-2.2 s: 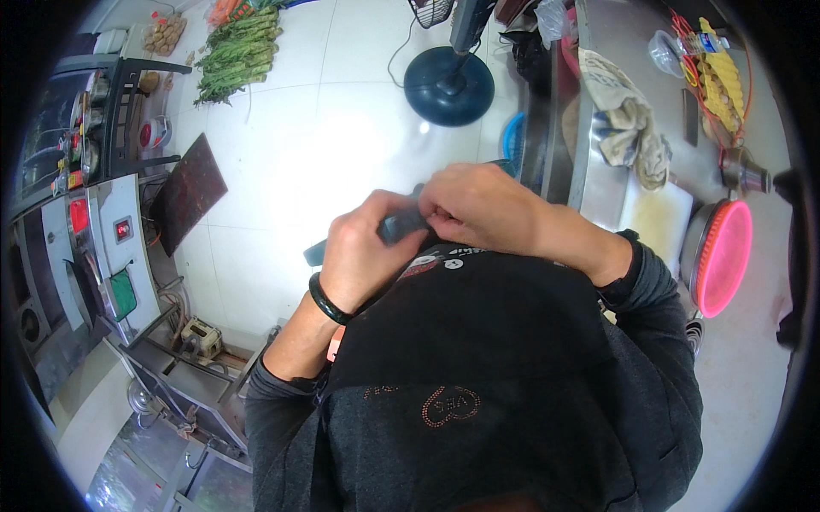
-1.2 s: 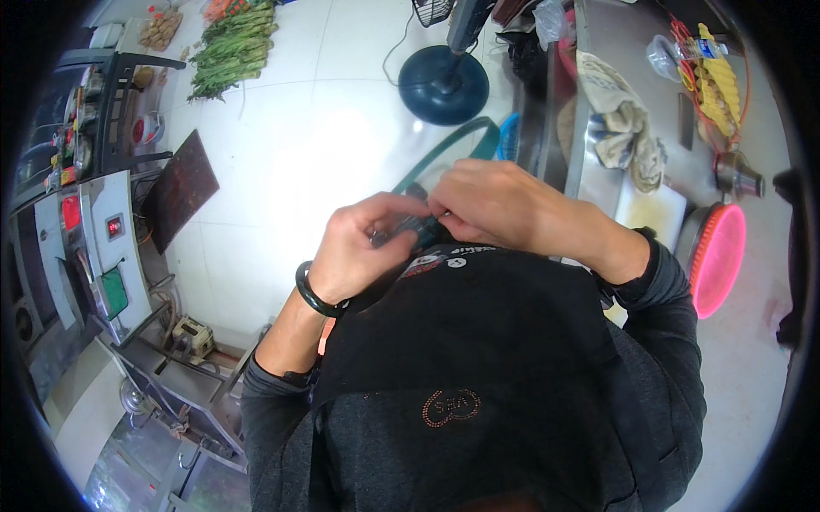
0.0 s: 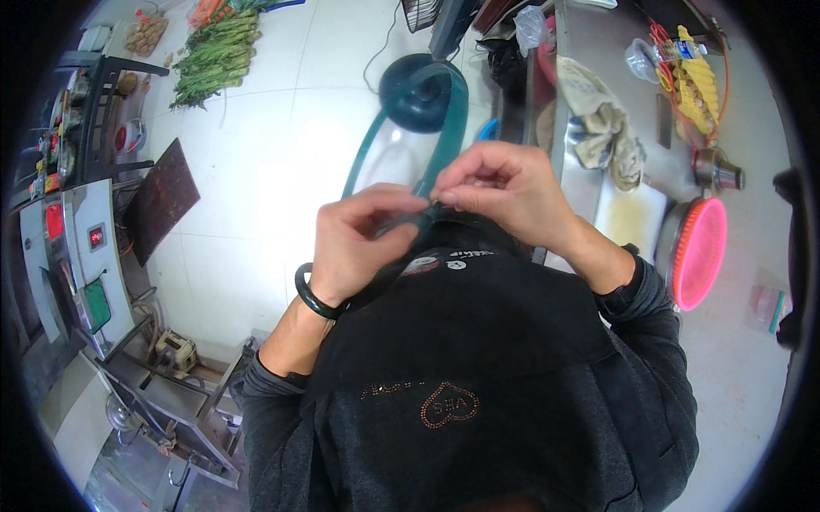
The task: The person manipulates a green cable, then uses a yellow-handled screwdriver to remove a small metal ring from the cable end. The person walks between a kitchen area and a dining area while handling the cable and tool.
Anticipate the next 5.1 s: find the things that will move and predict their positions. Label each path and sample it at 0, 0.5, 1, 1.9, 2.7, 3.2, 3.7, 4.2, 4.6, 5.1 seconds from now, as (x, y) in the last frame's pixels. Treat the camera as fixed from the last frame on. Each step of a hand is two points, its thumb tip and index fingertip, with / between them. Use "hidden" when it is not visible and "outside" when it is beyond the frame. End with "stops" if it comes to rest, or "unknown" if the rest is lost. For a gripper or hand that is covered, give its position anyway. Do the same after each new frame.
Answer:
green plastic hoop with clasp: (428, 187) (423, 184) (418, 181) (420, 198) (426, 202) (431, 192) (434, 181) (436, 164) (447, 162) (465, 163)
left hand: (409, 230)/(420, 203) (405, 227)/(417, 201) (401, 220)/(412, 195) (403, 237)/(416, 214) (404, 236)/(418, 212) (410, 230)/(423, 204) (408, 220)/(422, 193) (412, 206)/(423, 180) (423, 202)/(437, 177) (433, 200)/(448, 173)
right hand: (446, 196)/(443, 186) (450, 192)/(439, 178) (448, 194)/(435, 177) (442, 215)/(432, 201) (448, 211)/(444, 194) (452, 210)/(452, 189) (449, 200)/(448, 174) (460, 189)/(450, 164) (469, 184)/(464, 162) (476, 182)/(472, 149)

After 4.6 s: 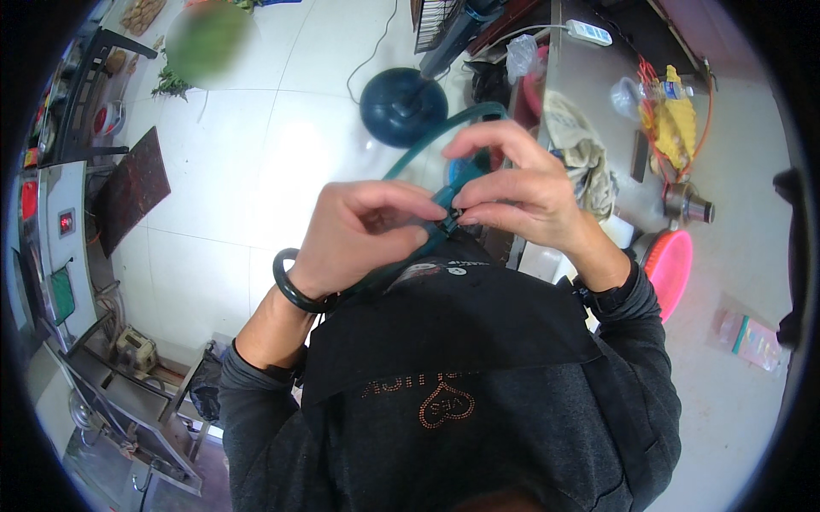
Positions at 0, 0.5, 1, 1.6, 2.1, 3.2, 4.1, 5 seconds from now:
green plastic hoop with clasp: (446, 198) (462, 201) (462, 203) (462, 214) (457, 216) (454, 243) (465, 231) (451, 252)
left hand: (419, 235)/(435, 212) (428, 233)/(445, 209) (433, 236)/(450, 212) (431, 243)/(448, 221) (427, 247)/(446, 225) (428, 257)/(445, 221) (426, 258)/(445, 227) (431, 270)/(443, 237)
right hand: (464, 221)/(464, 201) (471, 220)/(473, 191) (476, 230)/(479, 204) (475, 231)/(477, 212) (472, 238)/(472, 219) (468, 239)/(469, 222) (479, 247)/(481, 228) (465, 256)/(467, 246)

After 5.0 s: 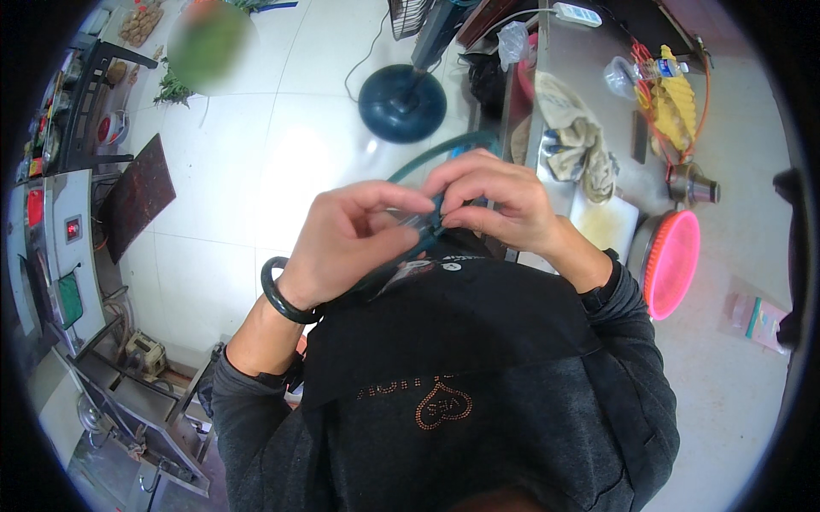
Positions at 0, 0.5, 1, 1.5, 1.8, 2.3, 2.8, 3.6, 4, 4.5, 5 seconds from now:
green plastic hoop with clasp: (430, 219) (405, 225) (399, 217) (406, 213) (406, 211) (414, 211) (410, 215) (413, 190) (370, 142) (276, 116) (241, 153)
left hand: (411, 239)/(422, 204) (405, 250)/(405, 197) (400, 240)/(398, 195) (387, 227)/(400, 189) (388, 224)/(400, 192) (396, 222)/(410, 191) (395, 230)/(408, 205) (399, 218)/(390, 176) (354, 174)/(317, 137) (302, 128)/(238, 120) (257, 174)/(227, 137)
right hand: (446, 222)/(445, 211) (428, 225)/(427, 214) (423, 225)/(417, 204) (427, 218)/(424, 202) (424, 203)/(426, 200) (434, 211)/(436, 200) (429, 216)/(441, 209) (441, 204)/(437, 171) (404, 154)/(379, 115) (332, 139)/(286, 83) (462, 215)/(444, 216)

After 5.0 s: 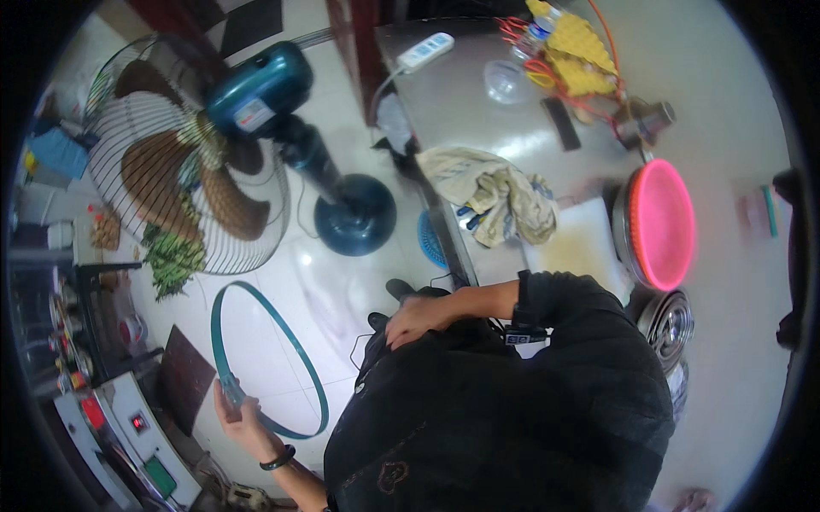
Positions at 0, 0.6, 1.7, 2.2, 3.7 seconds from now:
green plastic hoop with clasp: (233, 388) (257, 368) (124, 265) (105, 347) (125, 394)
left hand: (248, 398)/(220, 380) (267, 382)/(245, 367) (129, 272)/(121, 263) (102, 350)/(91, 340) (154, 420)/(153, 418)
right hand: (396, 354)/(391, 352) (402, 299)/(398, 294) (180, 232)/(164, 209) (112, 343)/(100, 337) (128, 398)/(120, 389)

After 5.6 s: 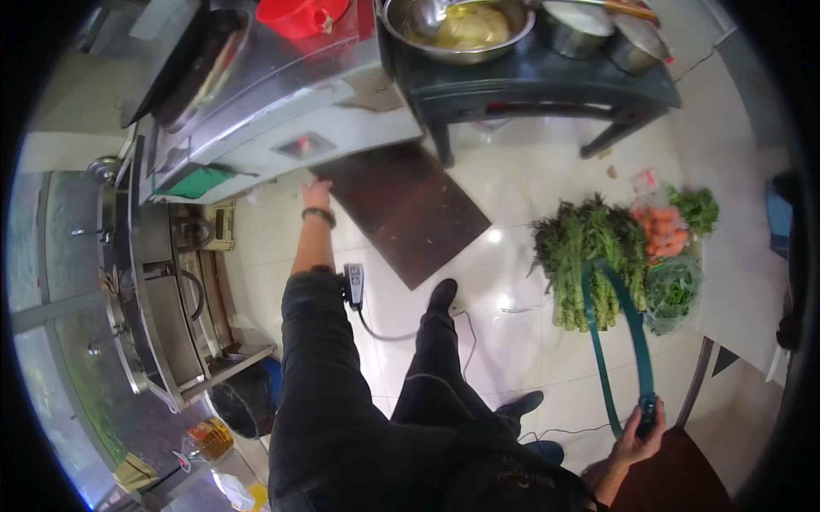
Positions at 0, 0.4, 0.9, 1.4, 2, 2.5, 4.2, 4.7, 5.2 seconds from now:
green plastic hoop with clasp: (644, 390) (671, 343) (665, 449) (707, 496) hidden hidden hidden hidden hidden
left hand: (328, 183)/(308, 175) (320, 157)/(303, 155) (467, 270)/(463, 259) (718, 387)/(721, 374) unknown
right hand: (638, 412)/(656, 403) (666, 373)/(688, 363) (657, 461)/(675, 456) (702, 498)/(705, 501) unknown

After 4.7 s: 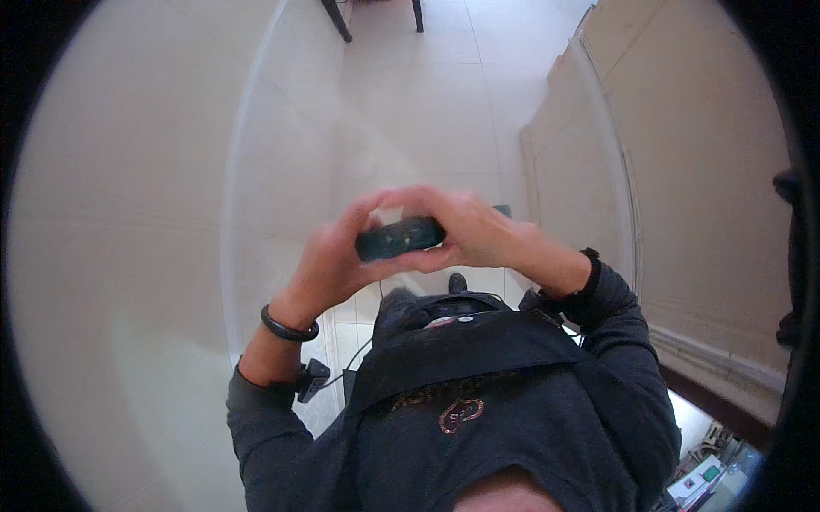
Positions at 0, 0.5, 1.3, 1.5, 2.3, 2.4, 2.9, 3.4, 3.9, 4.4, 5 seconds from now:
green plastic hoop with clasp: (402, 237) (394, 18) outside outside outside outside outside outside outside outside outside
left hand: (400, 260)/(395, 191) (395, 42)/(400, 25) outside outside outside outside outside outside outside outside outside
right hand: (403, 267)/(385, 202) (402, 4)/outside outside outside outside outside outside outside outside outside outside

